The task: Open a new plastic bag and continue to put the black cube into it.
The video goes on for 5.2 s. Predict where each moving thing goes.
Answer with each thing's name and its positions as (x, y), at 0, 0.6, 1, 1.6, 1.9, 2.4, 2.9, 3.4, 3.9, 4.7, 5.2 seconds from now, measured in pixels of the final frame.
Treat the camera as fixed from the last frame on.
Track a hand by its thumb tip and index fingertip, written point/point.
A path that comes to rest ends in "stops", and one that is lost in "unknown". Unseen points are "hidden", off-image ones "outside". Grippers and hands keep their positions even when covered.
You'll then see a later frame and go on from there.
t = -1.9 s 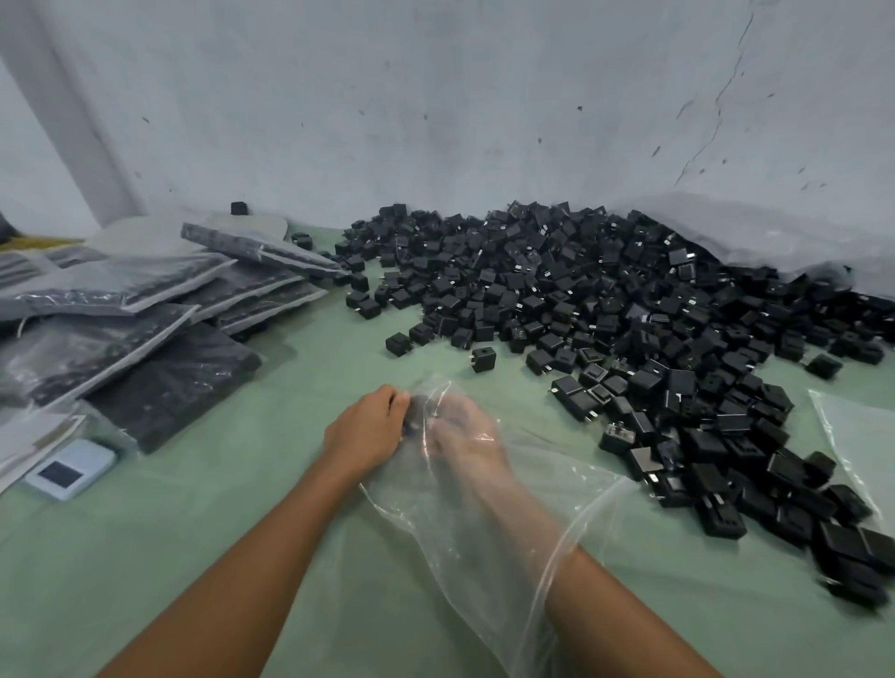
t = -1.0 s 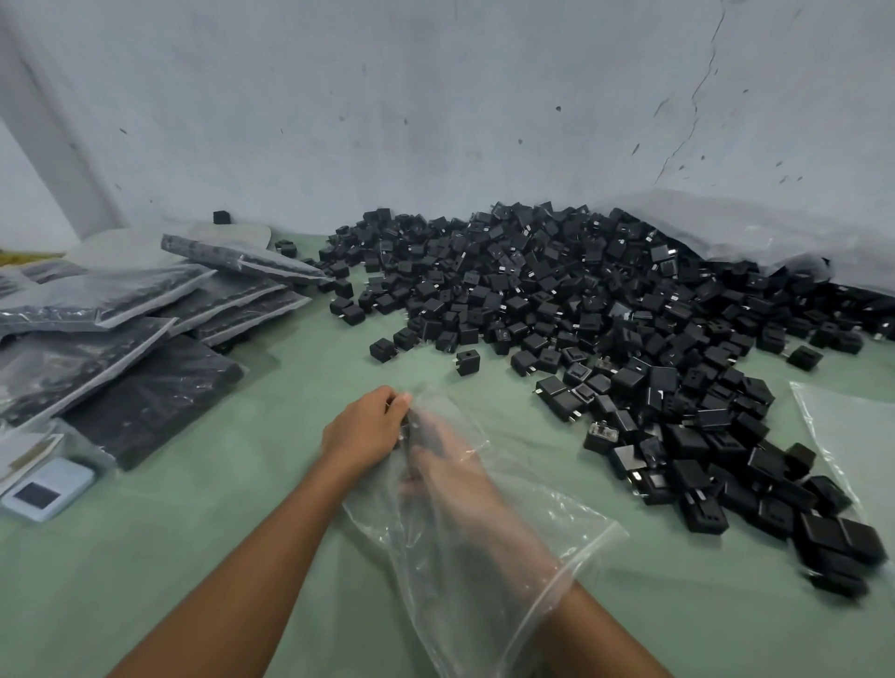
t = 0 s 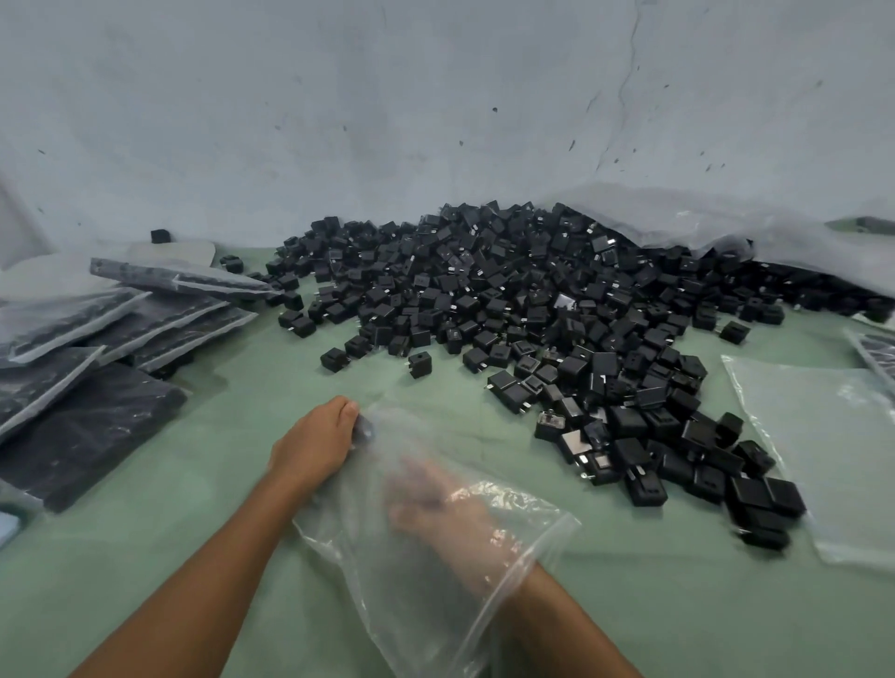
clear plastic zip bag: (420, 538) (421, 531) (420, 534) (428, 539) (435, 539) (419, 537) (431, 533) (434, 541) (434, 538) (440, 522) (435, 516)
black cube plug adapter: (629, 454) (643, 457) (657, 442) (463, 537) (395, 444) (392, 430) (381, 426) (383, 426) (378, 421) (372, 415) hidden
left hand: (347, 400)/(345, 430) (349, 400)/(350, 427) (348, 399)/(348, 428) (348, 399)/(353, 428) (352, 400)/(350, 428) (350, 399)/(351, 430) (349, 399)/(349, 427) (348, 400)/(349, 428) (348, 401)/(351, 429) (357, 407)/(366, 406) (372, 396)/(385, 402)
right hand: (389, 508)/(399, 456) (621, 469)/(628, 435) (678, 435)/(650, 429) (477, 564)/(460, 529) (403, 457)/(390, 431) (395, 455)/(378, 422) (395, 457)/(385, 425) (387, 446)/(373, 444) (389, 450)/(368, 426) (377, 445)/(356, 421) (383, 428)/(372, 421)

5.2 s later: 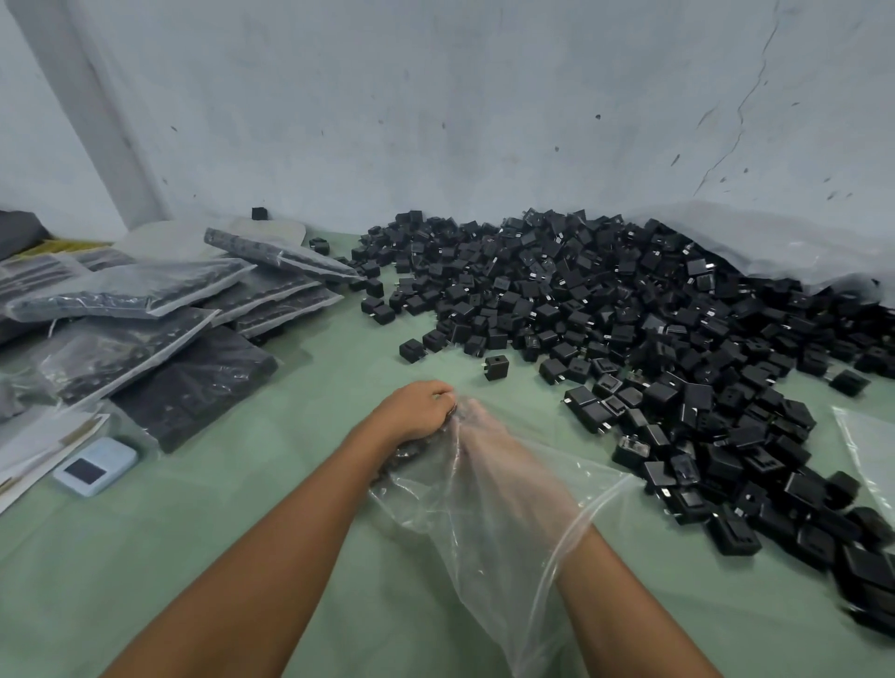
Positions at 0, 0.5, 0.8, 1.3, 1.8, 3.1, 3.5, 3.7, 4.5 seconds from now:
clear plastic zip bag: (496, 520) (491, 520) (481, 518) (463, 521) (466, 521) (487, 519) (498, 521) (499, 519) (515, 525)
black cube plug adapter: (733, 534) (733, 534) (733, 534) (733, 534) (739, 534) (488, 445) (474, 452) (467, 444) (476, 428)
left hand: (447, 391)/(457, 399) (451, 376)/(457, 380) (449, 395)/(446, 403) (448, 390)/(448, 407) (448, 386)/(453, 399) (454, 386)/(450, 405) (450, 387)/(447, 406) (451, 387)/(445, 403) (452, 388)/(452, 410)
right hand: (455, 424)/(444, 416) (454, 428)/(442, 411) (462, 428)/(446, 420) (477, 457)/(472, 427) (715, 529)/(721, 504) (468, 439)/(475, 443) (477, 455)/(464, 465) (468, 466)/(461, 459) (479, 436)/(483, 452)

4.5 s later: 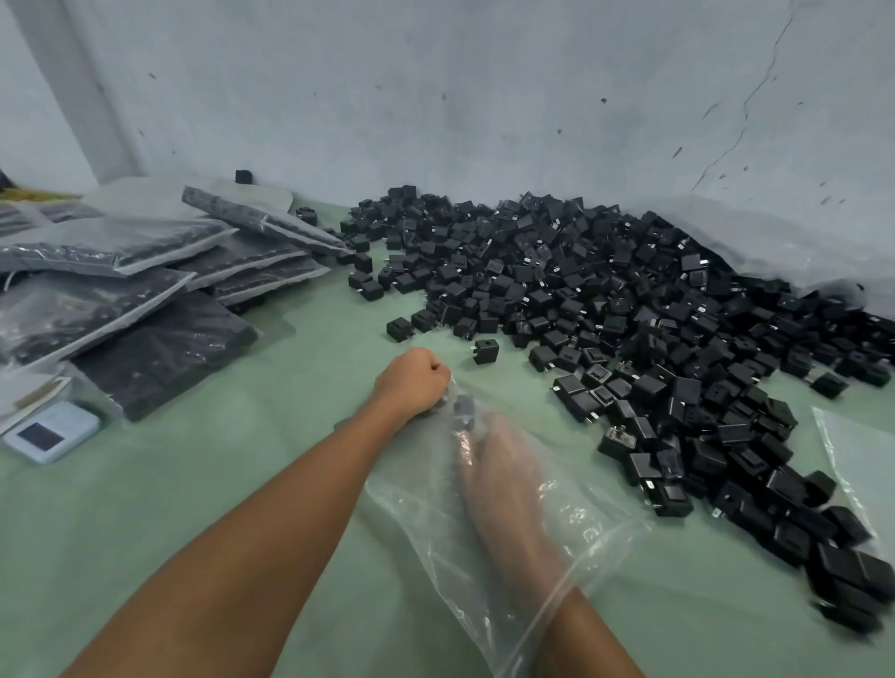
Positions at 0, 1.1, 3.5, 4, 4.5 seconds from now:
black cube plug adapter: (463, 411) (456, 394) (448, 378) stops
left hand: (439, 370)/(438, 392) (456, 371)/(451, 380) (438, 389)/(427, 398) (454, 381)/(427, 394) (454, 379)/(431, 352)
right hand: (465, 420)/(469, 436) (448, 442)/(464, 395) (444, 427)/(451, 392) (445, 452)/(454, 426) (442, 436)/(449, 417)

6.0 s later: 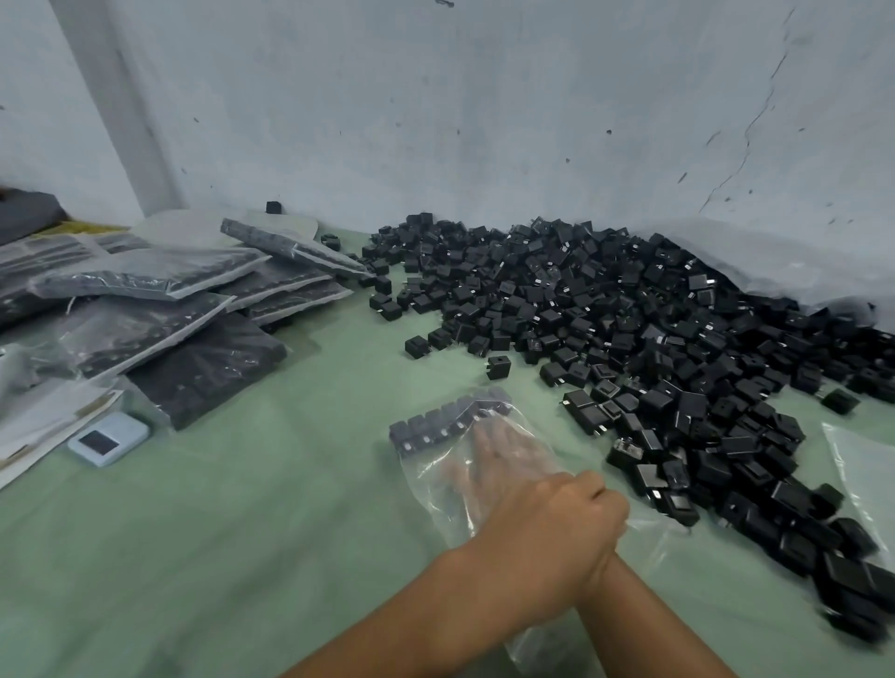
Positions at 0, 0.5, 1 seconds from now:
clear plastic zip bag: (489, 482) (471, 467) (487, 452)

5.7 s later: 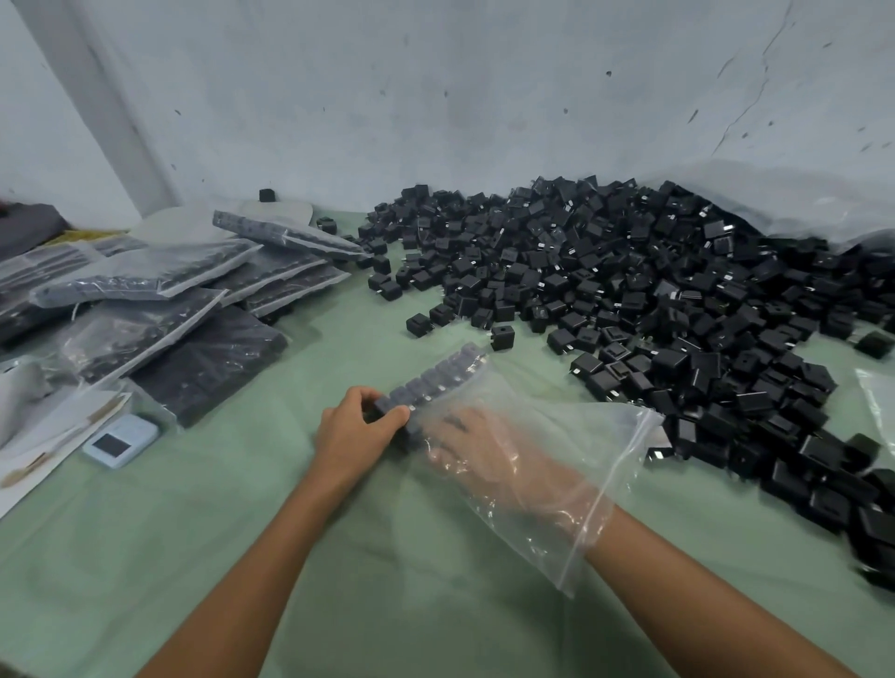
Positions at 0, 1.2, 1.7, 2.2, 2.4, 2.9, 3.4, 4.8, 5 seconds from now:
clear plastic zip bag: (524, 461) (512, 467) (522, 448) (525, 446) (522, 448) (522, 466) (527, 467) (516, 478) (515, 479)
black cube plug adapter: hidden (631, 559) (486, 445) (453, 420) (437, 419) (427, 424) stops
black cube plug adapter: (657, 443) (657, 443) (657, 443) (657, 443) (657, 443) (657, 443) (657, 443) (657, 443) (679, 445)
left hand: (406, 408)/(386, 405) (403, 409)/(381, 393) (407, 407)/(383, 393) (405, 408)/(382, 393) (404, 408)/(383, 394) (401, 407)/(395, 398) (417, 396)/(400, 391) (422, 400)/(399, 392) (423, 401)/(401, 392)
right hand: (434, 451)/(435, 427) (646, 534)/(621, 530) (499, 443)/(478, 439) (449, 422)/(439, 415) (432, 429)/(420, 410) (430, 436)/(417, 414) (428, 432)/(434, 415) (562, 547)/(540, 541) (706, 477)/(674, 467)

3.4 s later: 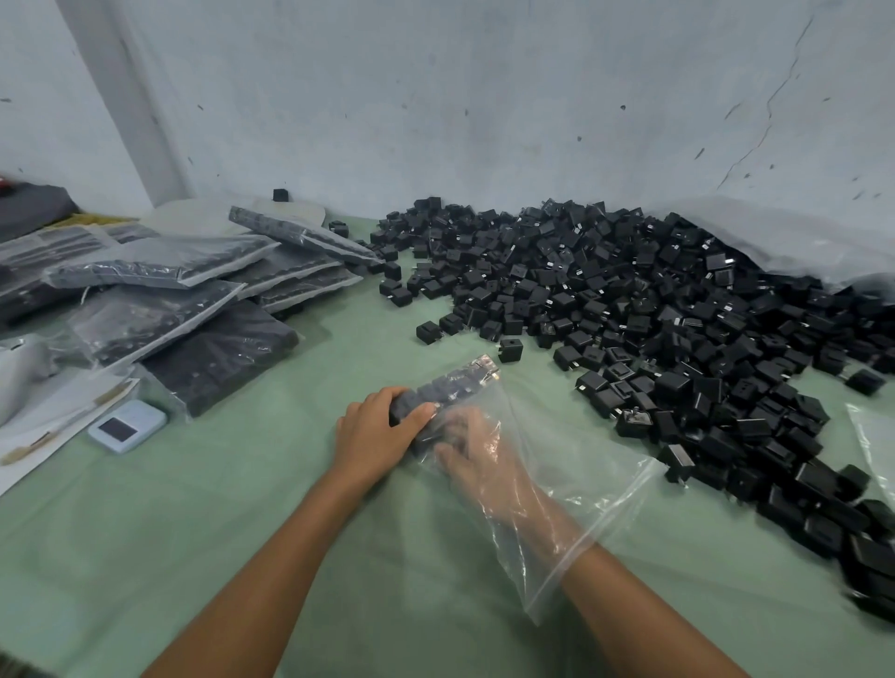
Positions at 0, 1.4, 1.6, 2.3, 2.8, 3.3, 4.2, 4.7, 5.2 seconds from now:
clear plastic zip bag: (531, 478) (518, 489) (517, 490) (519, 492) (524, 480) (527, 475) (532, 488) stops
black cube plug adapter: (677, 461) (677, 461) (682, 464) (712, 556) (551, 466) (471, 429) (453, 423) stops
left hand: (427, 402)/(409, 396) (432, 406)/(408, 396) (433, 407)/(410, 397) (434, 406)/(412, 398) (436, 405)/(413, 397) (433, 406)/(410, 397) (437, 406)/(418, 393) (438, 409)/(429, 393) (452, 404)/(430, 391)
right hand: (438, 437)/(443, 421) (569, 557)/(545, 550) (707, 497)/(677, 485) (720, 564)/(721, 564) (557, 482)/(529, 480) (462, 443)/(459, 446) (458, 430)/(454, 411) (457, 433)/(453, 405) (459, 440)/(444, 417)

